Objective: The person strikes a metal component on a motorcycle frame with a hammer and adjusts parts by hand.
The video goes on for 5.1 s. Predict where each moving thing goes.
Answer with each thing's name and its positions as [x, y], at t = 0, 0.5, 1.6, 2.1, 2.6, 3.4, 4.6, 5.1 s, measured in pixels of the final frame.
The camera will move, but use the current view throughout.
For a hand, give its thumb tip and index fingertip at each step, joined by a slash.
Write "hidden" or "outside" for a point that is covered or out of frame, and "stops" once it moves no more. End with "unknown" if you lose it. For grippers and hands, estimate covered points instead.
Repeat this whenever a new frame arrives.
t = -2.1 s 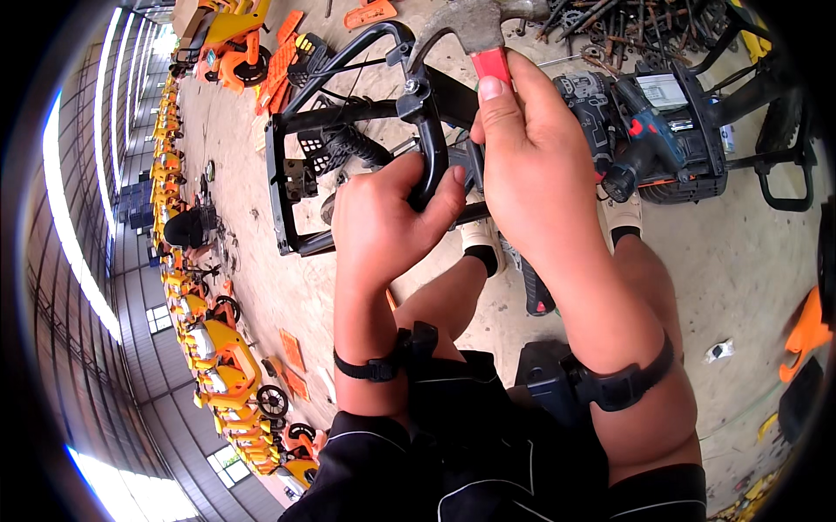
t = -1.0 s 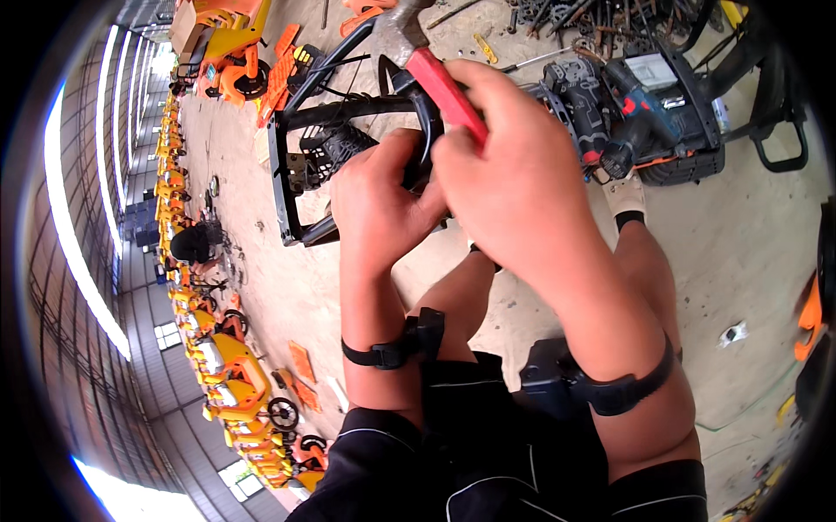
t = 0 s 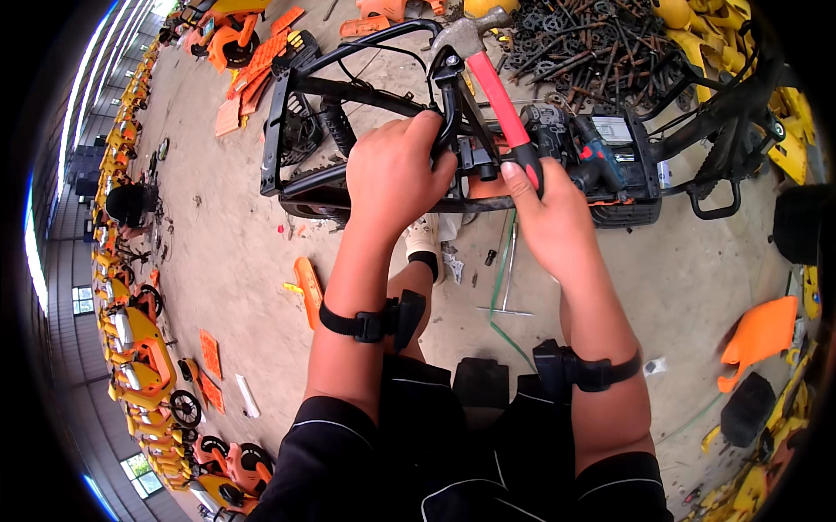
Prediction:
red-handled claw hammer: [498, 100] [494, 75] [364, 34] outside [416, 42] [366, 33] [377, 2] hidden
left hand: [440, 152]/[432, 134] [448, 150]/[431, 141] [452, 141]/[441, 133] [458, 140]/[446, 136] [458, 139]/[449, 137] [455, 133]/[446, 132] [455, 114]/[447, 112] [459, 157]/[451, 153]
right hand: [507, 173]/[526, 185] [530, 186]/[548, 145] [486, 67]/[520, 59] outside [529, 81]/[534, 58] [428, 8]/[449, 7] outside unknown

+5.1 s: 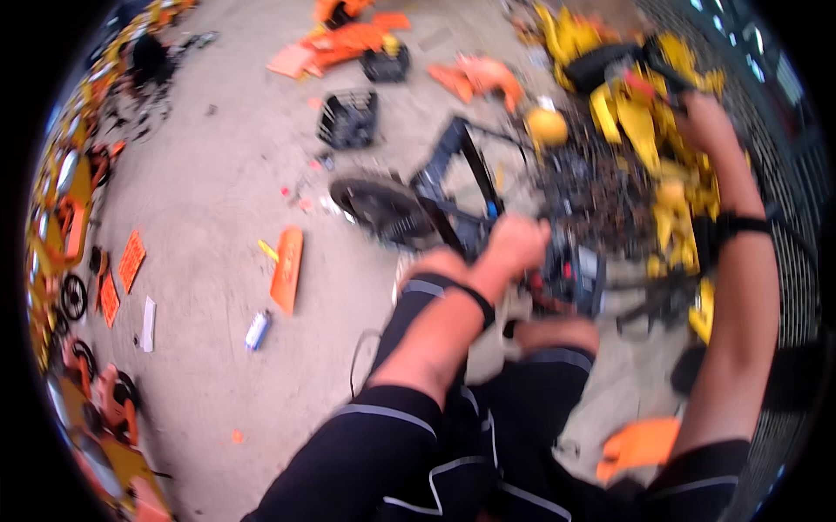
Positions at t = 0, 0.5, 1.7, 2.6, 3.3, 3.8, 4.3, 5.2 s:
red-handled claw hammer: [645, 89] [598, 193] [587, 224] [583, 254] [582, 250] [594, 245] [600, 235] [588, 253]
right hand: [677, 122]/[676, 108] [584, 233]/[584, 231] [581, 220]/[571, 230] [560, 244]/[568, 242] [559, 243]/[570, 240] [572, 241]/[576, 239] [584, 226]/[581, 237] [569, 236]/[576, 238]

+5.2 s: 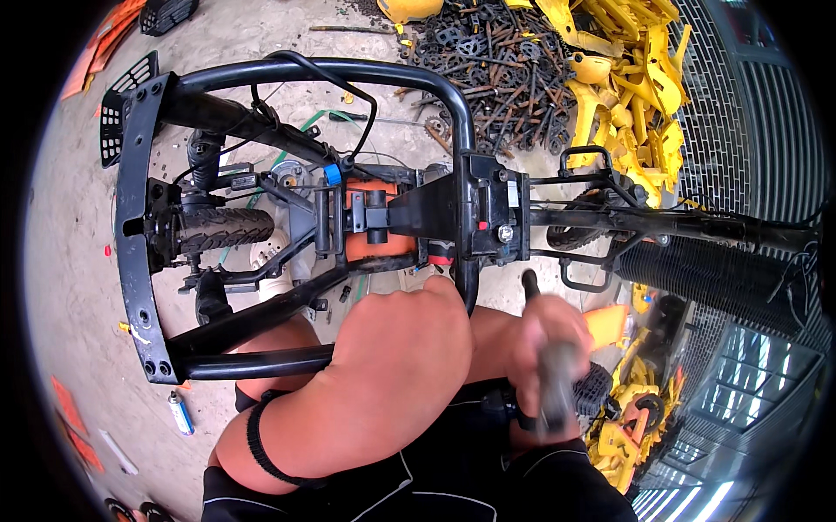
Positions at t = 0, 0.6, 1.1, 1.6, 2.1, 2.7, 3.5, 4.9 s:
red-handled claw hammer: [551, 361] [564, 251] [577, 263] [591, 284] [592, 309] [537, 331] [522, 270] [495, 211]
left hand: [431, 334]/[422, 322] [448, 335]/[424, 332] [446, 336]/[424, 334] [450, 335]/[426, 330] [446, 337]/[426, 334] [446, 340]/[424, 332] [441, 332]/[413, 322] [441, 332]/[414, 318]
right hand: [508, 310]/[523, 312] [539, 243]/[542, 261] [554, 248]/[560, 268] [557, 254]/[563, 268] [549, 268]/[554, 283] [517, 293]/[528, 303] [502, 248]/[520, 264] [479, 227]/[486, 206]

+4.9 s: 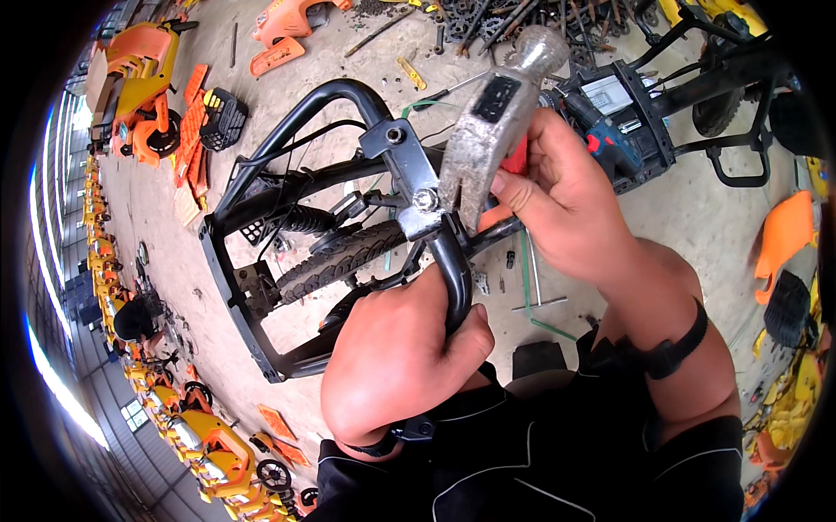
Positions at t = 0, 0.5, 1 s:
red-handled claw hammer: [507, 146] [504, 150] [498, 167]
right hand: [489, 177]/[496, 146] [470, 188]/[473, 156] [479, 189]/[486, 170]

